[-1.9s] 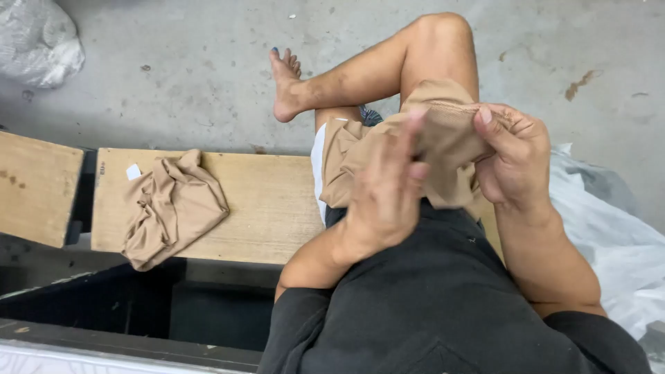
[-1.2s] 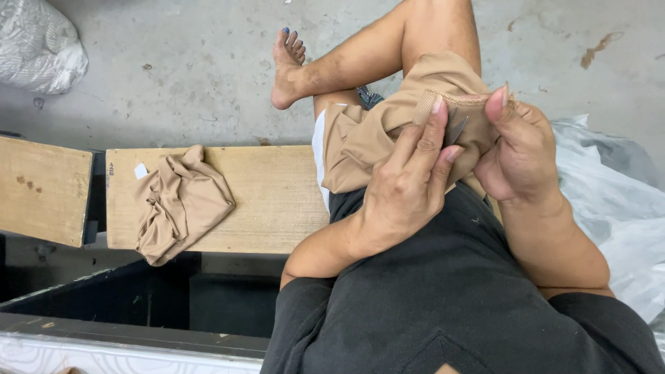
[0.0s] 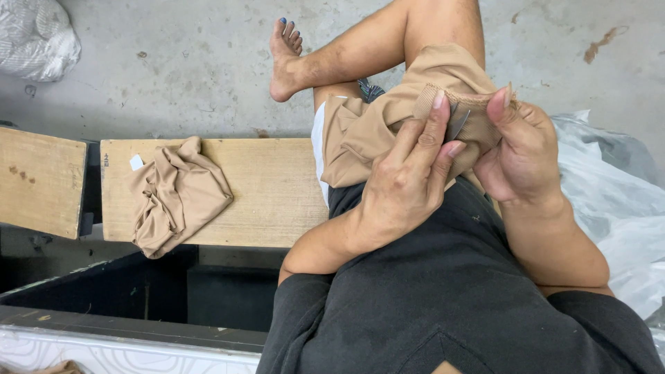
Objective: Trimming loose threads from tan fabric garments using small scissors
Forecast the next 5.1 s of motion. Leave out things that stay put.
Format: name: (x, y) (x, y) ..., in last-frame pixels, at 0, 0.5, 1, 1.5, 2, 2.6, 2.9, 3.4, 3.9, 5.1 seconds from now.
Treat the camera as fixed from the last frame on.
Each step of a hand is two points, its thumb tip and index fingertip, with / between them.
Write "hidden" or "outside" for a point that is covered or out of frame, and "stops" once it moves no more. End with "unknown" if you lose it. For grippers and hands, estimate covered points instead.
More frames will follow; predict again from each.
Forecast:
tan fabric garment: (414, 114) (412, 112) (410, 112) (431, 123) (425, 132) (419, 122) (424, 124) (419, 121) (420, 123) (412, 125)
small thread snips: (453, 127) (448, 125) (445, 126) (409, 121) (410, 118) (368, 127) (400, 120) (380, 114) (377, 108) (368, 181)
left hand: (456, 145)/(442, 100) (454, 142)/(433, 98) (446, 144)/(438, 99) (427, 129)/(419, 86) (421, 124)/(427, 91) (404, 112)/(403, 90) (428, 110)/(422, 117) (407, 103)/(415, 117) (399, 97)/(408, 112) (397, 179)/(394, 191)
right hand: (501, 93)/(458, 109) (487, 96)/(476, 135) (451, 119)/(456, 109) (439, 115)/(440, 121) (443, 111)/(449, 108) (457, 103)/(461, 111) (452, 108)/(458, 115) (410, 127)/(419, 119) (418, 128)/(426, 125) (444, 167)/(442, 175)

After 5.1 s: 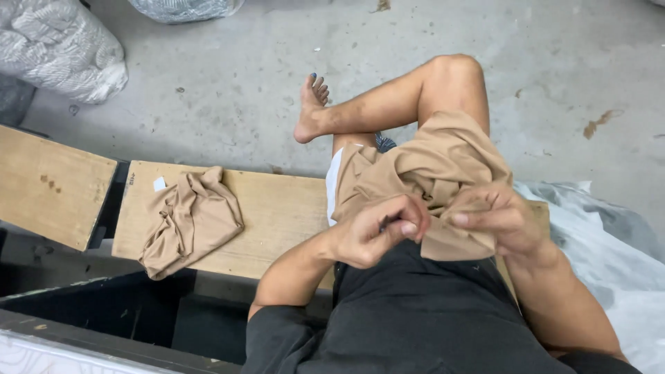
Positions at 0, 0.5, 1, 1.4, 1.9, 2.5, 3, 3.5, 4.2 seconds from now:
small thread snips: (387, 222) hidden hidden hidden hidden (359, 173) (394, 182) (373, 178) (371, 176)
left hand: (413, 223)/(409, 233) (427, 244)/(426, 246) (411, 211)/(416, 215) (396, 213)/(401, 221) (415, 183)/(419, 153) (377, 154)/(382, 165) (413, 179)/(405, 187) (393, 170)/(391, 180) (392, 160)/(393, 170)
right hand: (454, 219)/(452, 226) (430, 248)/(423, 239) (422, 237)/(426, 232) (419, 245)/(427, 239) (429, 207)/(434, 201) (426, 206)/(431, 192) (425, 203)/(431, 190) (457, 171)/(438, 170) (431, 195)/(431, 192)

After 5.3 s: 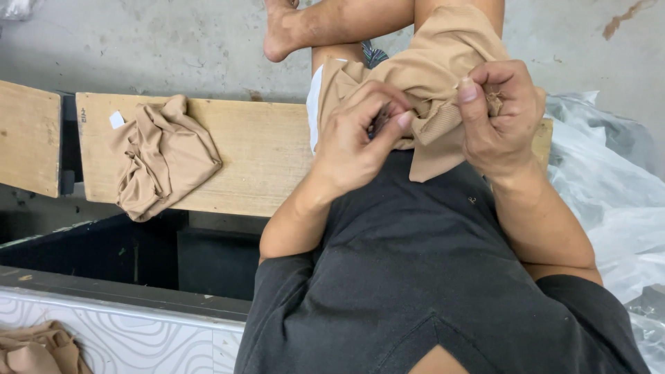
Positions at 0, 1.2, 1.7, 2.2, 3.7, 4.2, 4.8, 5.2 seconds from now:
tan fabric garment: (426, 89) (430, 85) (437, 83) (435, 80) (441, 87) (435, 88) (414, 77) (414, 75)
small thread snips: (376, 123) (375, 105) (384, 88) (375, 78) (394, 69) (418, 76) (445, 84) (446, 84)
left hand: (411, 114)/(401, 126) (410, 94)/(409, 106) (434, 90)/(433, 39) (415, 69)/(403, 91) (430, 58)/(416, 78) (430, 109)/(427, 55) (451, 101)/(439, 53) (451, 100)/(439, 53)
right hand: (469, 79)/(474, 86) (458, 88)/(450, 92) (480, 57)/(478, 60) (439, 99)/(450, 75) (477, 59)/(467, 62) (465, 50)/(457, 38) (466, 67)/(453, 54) (472, 67)/(458, 56)

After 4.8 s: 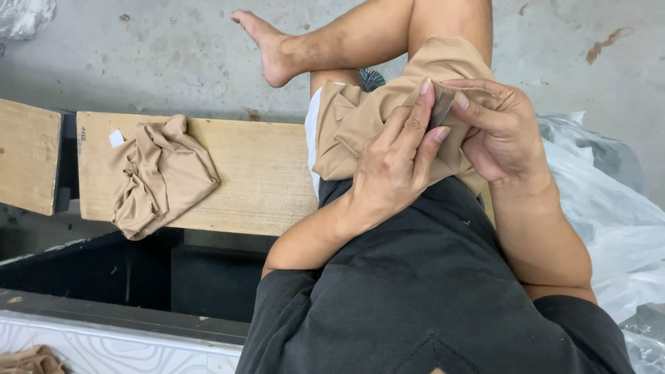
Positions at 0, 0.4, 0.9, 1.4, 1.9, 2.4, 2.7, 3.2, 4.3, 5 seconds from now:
left hand: (443, 130)/(430, 86) (443, 129)/(430, 87) (444, 130)/(428, 86) (438, 131)/(426, 89) (439, 129)/(424, 87) (441, 124)/(426, 84) (439, 128)/(424, 88) (430, 128)/(417, 87) (448, 138)/(431, 103) (445, 140)/(429, 104)
right hand: (456, 98)/(444, 85) (461, 97)/(448, 87) (460, 99)/(446, 89) (462, 94)/(454, 114) (464, 96)/(440, 99) (460, 94)/(459, 123) (462, 95)/(444, 118) (453, 103)/(444, 112) (473, 87)/(444, 93) (476, 92)/(449, 95)

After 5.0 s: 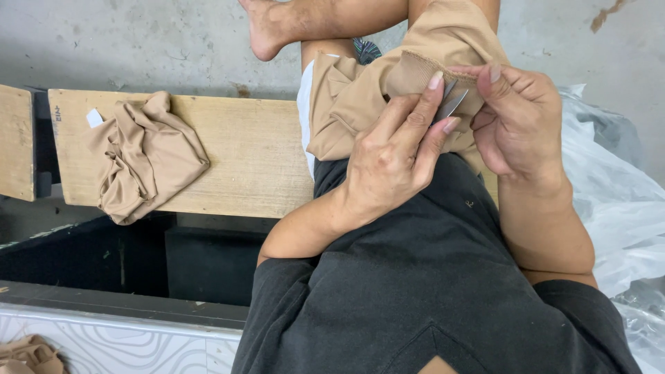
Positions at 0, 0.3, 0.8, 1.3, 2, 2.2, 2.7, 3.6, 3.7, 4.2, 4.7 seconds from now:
tan fabric garment: (409, 81) (407, 82) (406, 78) (404, 76) (425, 84) (421, 84) (422, 79) (428, 86) (431, 85) (425, 85) (438, 82)
small thread snips: (446, 106) (446, 105) (445, 99) (443, 97) (406, 87) (403, 81) (374, 118) (359, 87) (393, 94) (377, 100) hidden
left hand: (452, 120)/(437, 79) (452, 119)/(436, 79) (448, 114)/(434, 74) (454, 106)/(430, 70) (411, 99)/(403, 57) (402, 97)/(407, 56) (406, 106)/(388, 97) (394, 67)/(400, 50) (418, 85)/(428, 62) (408, 89)/(387, 101) (437, 106)/(428, 123)
right hand: (487, 66)/(456, 69) (487, 66)/(455, 69) (477, 63)/(471, 112) (465, 74)/(463, 113) (446, 127)/(454, 72) (440, 97)/(444, 99) (447, 86)/(453, 85) (443, 98)/(445, 95) (440, 101)/(445, 98) (433, 115)/(487, 134) (444, 123)/(482, 144)

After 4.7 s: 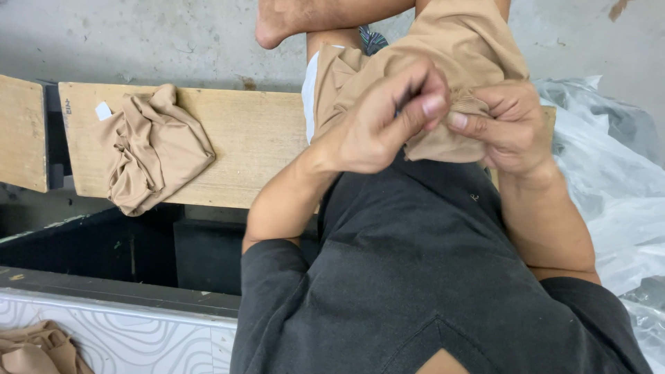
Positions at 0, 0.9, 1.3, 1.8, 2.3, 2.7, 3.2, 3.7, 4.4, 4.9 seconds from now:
tan fabric garment: (443, 73) (427, 71) (436, 78) (435, 76) (432, 82) (440, 78) (432, 77) (433, 96) (426, 85) (431, 84)
small thread snips: hidden hidden hidden (404, 105) hidden hidden hidden hidden (401, 119) (390, 115)
left hand: (441, 97)/(431, 115) (439, 113)/(436, 125) (414, 78)/(423, 35) (424, 110)/(404, 114) (407, 68)/(407, 85) (437, 108)/(433, 122) (441, 116)/(437, 122) (406, 50)/(404, 68) (426, 131)/(433, 96) (437, 123)/(426, 113)
right hand: (449, 116)/(488, 137) (448, 122)/(460, 141) (470, 106)/(470, 113) (454, 109)/(447, 102) (452, 98)/(447, 95) (445, 120)/(455, 128) (456, 123)/(454, 123) (453, 113)/(459, 77) (441, 130)/(443, 87) (440, 122)/(452, 59)

